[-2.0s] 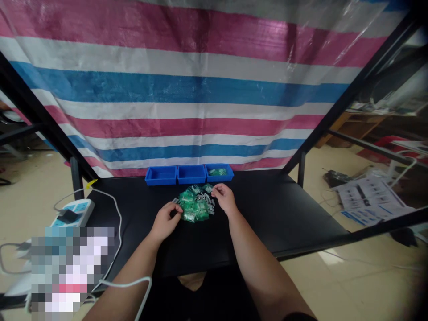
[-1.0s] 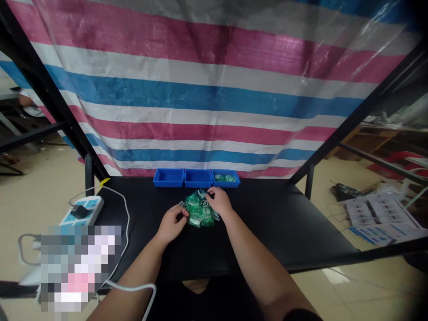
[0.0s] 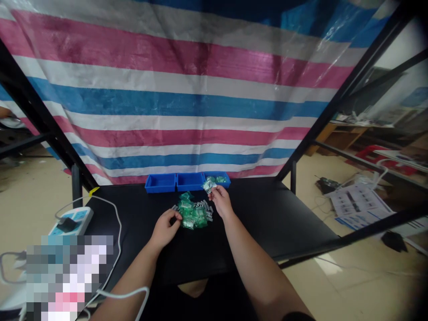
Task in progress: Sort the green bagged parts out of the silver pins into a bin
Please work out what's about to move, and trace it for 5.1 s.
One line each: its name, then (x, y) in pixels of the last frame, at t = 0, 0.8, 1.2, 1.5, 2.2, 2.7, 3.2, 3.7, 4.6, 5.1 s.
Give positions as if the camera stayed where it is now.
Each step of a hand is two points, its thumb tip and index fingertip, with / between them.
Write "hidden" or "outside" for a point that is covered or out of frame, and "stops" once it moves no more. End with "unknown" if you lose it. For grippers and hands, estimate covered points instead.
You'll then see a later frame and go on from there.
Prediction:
small bag of green parts: (209, 186) (219, 193) (220, 191) (220, 190) (218, 192) (224, 170) (219, 178) hidden hidden hidden
small bag of green parts: hidden hidden hidden hidden hidden hidden hidden (190, 200) (220, 191) (222, 187)
right hand: (211, 189)/(212, 190) (228, 194)/(227, 196) (223, 193)/(227, 190) (223, 193)/(225, 191) (219, 194)/(221, 193) (224, 173)/(227, 175) (219, 181)/(218, 177) (192, 204)/(188, 196) (221, 192)/(223, 191) (221, 193)/(221, 193)

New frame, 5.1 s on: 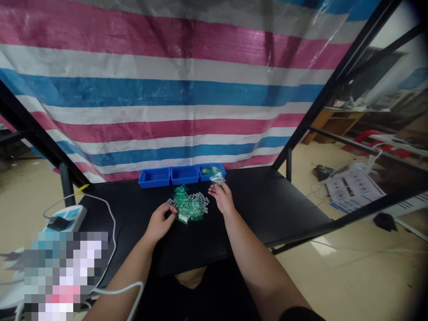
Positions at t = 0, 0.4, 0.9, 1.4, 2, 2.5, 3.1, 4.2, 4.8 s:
small bag of green parts: (217, 178) (214, 180) (226, 159) (213, 170) hidden hidden hidden hidden hidden
small bag of green parts: (181, 191) (181, 191) (181, 191) (181, 191) (180, 192) (207, 177) (215, 179) (211, 164) (211, 170)
right hand: (215, 184)/(216, 184) (212, 185)/(213, 186) (226, 161)/(226, 163) (211, 178)/(215, 176) (187, 189)/(184, 189) (211, 183)/(213, 182) (218, 184)/(220, 185) (214, 165)/(220, 166) (202, 175)/(201, 173)

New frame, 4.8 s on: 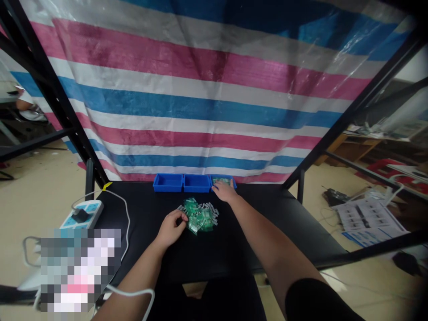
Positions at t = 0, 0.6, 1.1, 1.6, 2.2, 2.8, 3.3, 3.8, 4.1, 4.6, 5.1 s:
small bag of green parts: (191, 204) (191, 204) (210, 188) (231, 191) (232, 189) (231, 182) (224, 182) hidden hidden hidden hidden
small bag of green parts: hidden hidden hidden hidden hidden (191, 208) (191, 208) (191, 208) (191, 205) (220, 199) (224, 195)
right hand: (213, 185)/(212, 183) (194, 208)/(188, 198) (213, 190)/(213, 188) (234, 195)/(234, 197) (234, 194)/(235, 195) (230, 180)/(232, 180) (218, 184)/(218, 184) (194, 206)/(188, 198) (194, 204)/(187, 198) (224, 197)/(226, 196) (229, 198)/(228, 199)

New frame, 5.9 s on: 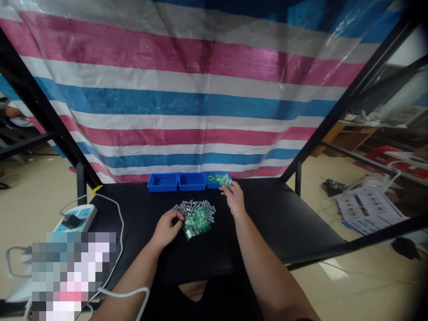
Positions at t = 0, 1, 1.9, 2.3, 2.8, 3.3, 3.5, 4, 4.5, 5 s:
small bag of green parts: hidden hidden (207, 194) (225, 190) (224, 191) (235, 167) (232, 173) (220, 179) hidden hidden
right hand: (223, 185)/(227, 183) (209, 182)/(208, 179) (210, 198)/(209, 196) (226, 191)/(227, 192) (227, 191)/(229, 192) (234, 168)/(235, 170) (229, 169)/(234, 168) (215, 184)/(214, 184) (216, 192)/(214, 185) (206, 229)/(196, 221)

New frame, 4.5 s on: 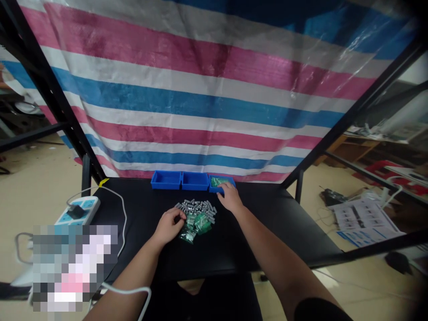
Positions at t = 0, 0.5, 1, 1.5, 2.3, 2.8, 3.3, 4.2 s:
small bag of green parts: hidden (203, 224) (225, 204) (222, 202) (224, 184) hidden hidden hidden
right hand: (218, 194)/(216, 187) (207, 230)/(198, 221) (227, 205)/(227, 203) (225, 203)/(229, 197) (221, 185)/(223, 179) (223, 198)/(222, 189) (206, 232)/(201, 214) (200, 232)/(197, 221)

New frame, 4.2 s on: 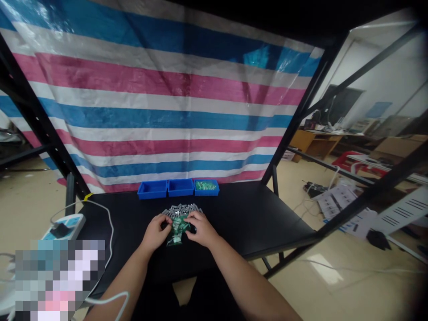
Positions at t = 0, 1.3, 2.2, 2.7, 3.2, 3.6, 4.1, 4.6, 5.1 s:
small bag of green parts: (185, 225) (197, 208) (200, 207) (211, 184) (206, 186) hidden hidden hidden hidden
small bag of green parts: hidden (177, 225) (177, 225) (177, 225) (177, 225) (177, 225) (177, 225) (176, 224) (212, 197)
right hand: (187, 233)/(183, 222) (204, 208)/(203, 204) (206, 206)/(210, 205) (212, 184)/(215, 181) (204, 191)/(205, 188) (205, 193)/(206, 188) (200, 195)/(199, 191) (178, 223)/(174, 218) (212, 199)/(213, 199)

